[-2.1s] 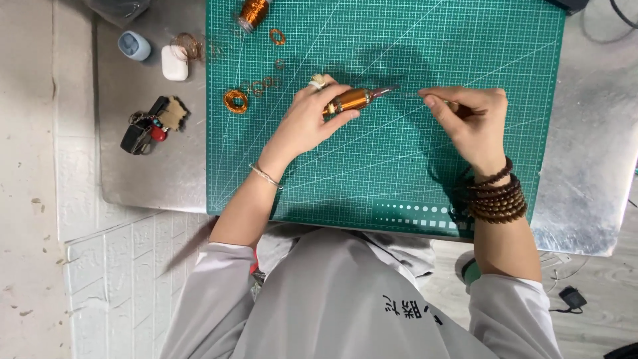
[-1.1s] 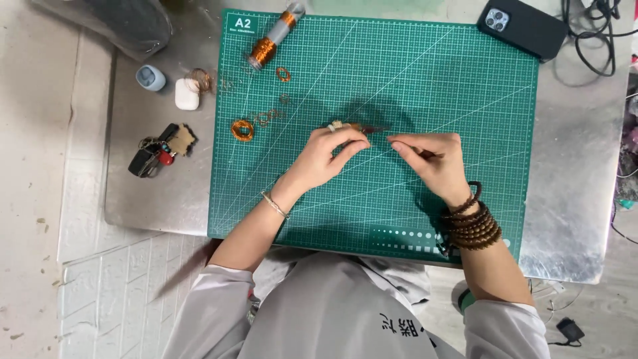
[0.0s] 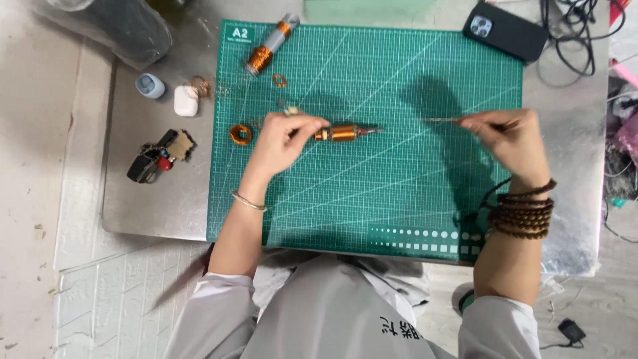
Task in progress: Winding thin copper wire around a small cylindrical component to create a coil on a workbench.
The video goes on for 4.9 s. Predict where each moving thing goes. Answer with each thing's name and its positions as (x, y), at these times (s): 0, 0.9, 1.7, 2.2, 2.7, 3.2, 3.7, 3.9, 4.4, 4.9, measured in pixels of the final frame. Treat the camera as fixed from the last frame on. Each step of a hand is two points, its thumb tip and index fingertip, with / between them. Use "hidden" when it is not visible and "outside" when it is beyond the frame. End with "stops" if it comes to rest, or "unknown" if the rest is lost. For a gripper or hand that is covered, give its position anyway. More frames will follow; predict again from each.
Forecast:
thin copper wire strand: (434, 121) hidden hidden hidden hidden (349, 180) (375, 179) (373, 176) (381, 178) (368, 190)
left hand: (319, 125)/(329, 125) (323, 130)/(330, 131) (383, 247)/(394, 229) (344, 226)/(349, 220) (296, 199)/(299, 191) (344, 190)/(348, 175) (347, 214)/(351, 219) (341, 206)/(350, 209) (338, 217)/(344, 222) (340, 207)/(344, 207)
right hand: (465, 122)/(461, 122) (516, 100)/(514, 110) (487, 130)/(485, 118) (427, 86)/(435, 62) (424, 83)/(424, 83) (355, 183)/(349, 185) (400, 158)/(395, 158) (400, 155)/(395, 154) (419, 140)/(413, 141) (400, 163)/(395, 158)

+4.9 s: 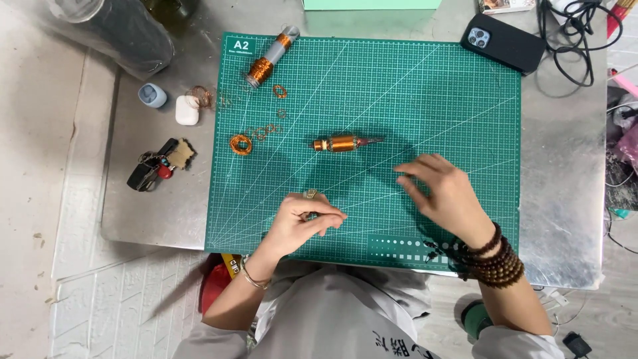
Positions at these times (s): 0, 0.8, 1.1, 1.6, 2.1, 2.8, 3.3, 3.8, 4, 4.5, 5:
thin copper wire strand: (368, 203) (347, 223) (344, 217) (343, 216) (343, 211) (342, 186) (352, 194) hidden hidden hidden hidden
left hand: (339, 219)/(344, 219) (344, 228)/(347, 229) (339, 227)/(344, 228) (338, 220)/(341, 220) (340, 216)/(341, 213) (312, 179)/(313, 182) (343, 196)/(347, 201) (225, 151)/(238, 155) (242, 149)/(246, 149) (276, 162)/(266, 165) (337, 149)/(336, 134)
right hand: (399, 175)/(395, 170) (350, 225)/(345, 225) (347, 221)/(336, 220) (348, 216)/(340, 222) (354, 210)/(340, 213) (373, 181)/(360, 182) (363, 189)/(354, 192) (393, 152)/(387, 156) (425, 124)/(423, 116) (440, 129)/(440, 126) (406, 145)/(408, 146)

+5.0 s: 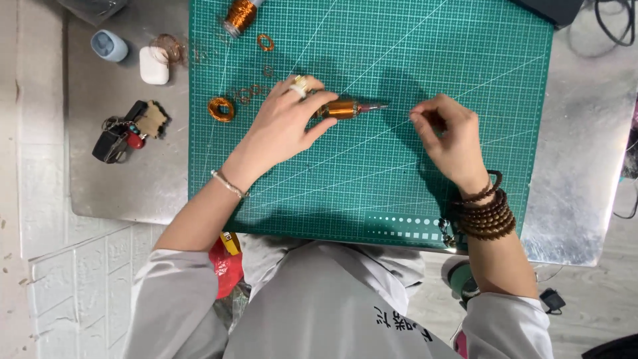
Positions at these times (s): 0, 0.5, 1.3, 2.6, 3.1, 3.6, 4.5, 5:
copper-wound cylindrical component with metal tip: (341, 109) (341, 109) (341, 109) (341, 110) (342, 111) (346, 117) stops
thin copper wire strand: hidden (372, 144) (387, 124) (383, 109) hidden hidden hidden hidden
left hand: (333, 119)/(332, 101) (363, 144)/(363, 142) (327, 109)/(330, 106) (329, 122)/(332, 102) (331, 123)/(333, 104) (335, 128)/(337, 110) (338, 132)/(341, 113) (330, 120)/(331, 122)
right hand: (412, 115)/(414, 116) (375, 145)/(374, 144) (398, 127)/(399, 123) (387, 111)/(388, 106) (383, 118)/(385, 116) (378, 124)/(379, 119) (374, 126)/(369, 123) (372, 123)/(369, 125)

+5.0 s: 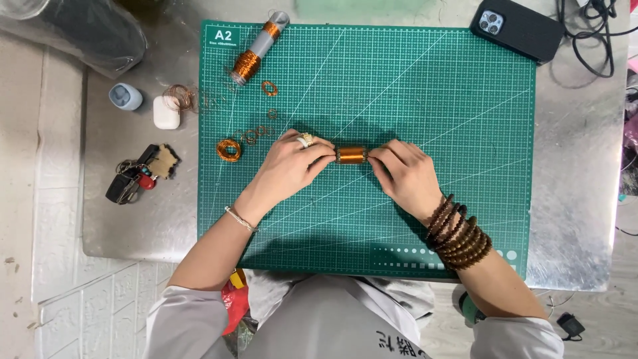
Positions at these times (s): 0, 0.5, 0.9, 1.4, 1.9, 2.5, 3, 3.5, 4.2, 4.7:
left hand: (333, 155)/(333, 157) (293, 128)/(295, 129) (232, 101)/(238, 106) (241, 116)/(256, 108) (372, 136)/(382, 137) (426, 130)/(436, 133) (423, 129)/(424, 134) (438, 129)/(436, 130) (457, 134)/(453, 140) (466, 161)/(459, 167)
right hand: (372, 157)/(370, 158) (394, 149)/(395, 150) (395, 149)/(395, 153) (373, 155)/(373, 158) (373, 158)/(371, 162) (374, 162)/(377, 168) (376, 162)/(378, 162) (374, 163)/(380, 158) (372, 163)/(379, 156) (374, 157)/(374, 160)

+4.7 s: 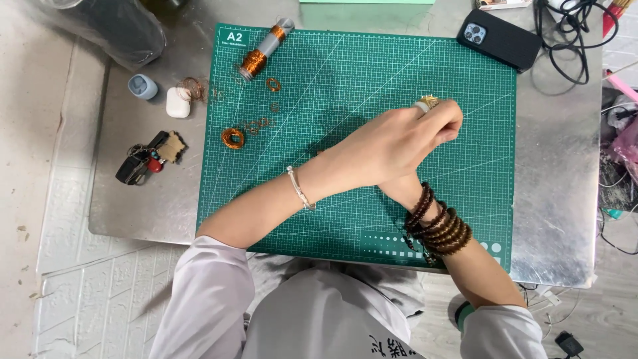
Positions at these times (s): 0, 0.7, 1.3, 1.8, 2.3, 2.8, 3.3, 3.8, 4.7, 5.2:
left hand: (446, 136)/(439, 141) (359, 154)/(359, 139) (360, 161)/(365, 147) (360, 161)/(362, 148) (357, 160)/(363, 146) (357, 163)/(361, 146) (357, 160)/(363, 146) (351, 149)/(363, 142) (347, 160)/(361, 139) (351, 163)/(364, 139)
right hand: (369, 146)/(369, 150) (380, 136)/(369, 152) (372, 148)/(369, 148) (370, 155)/(382, 163) (377, 157)/(391, 163) (383, 148)/(393, 161) (384, 147)/(399, 163) (384, 150)/(398, 163) (445, 122)/(428, 130) (438, 153)/(427, 160)

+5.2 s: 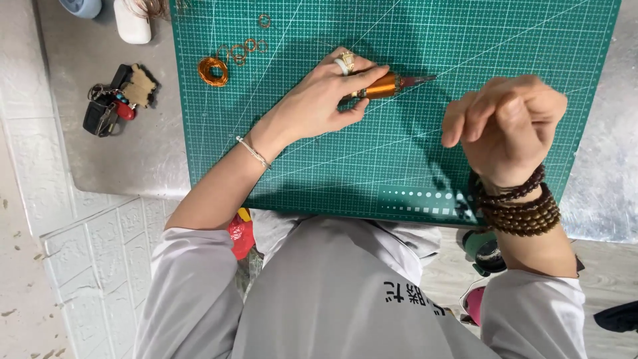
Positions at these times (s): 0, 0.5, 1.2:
right hand: (509, 101)/(489, 112) (524, 44)/(506, 69) (408, 89)/(416, 86)

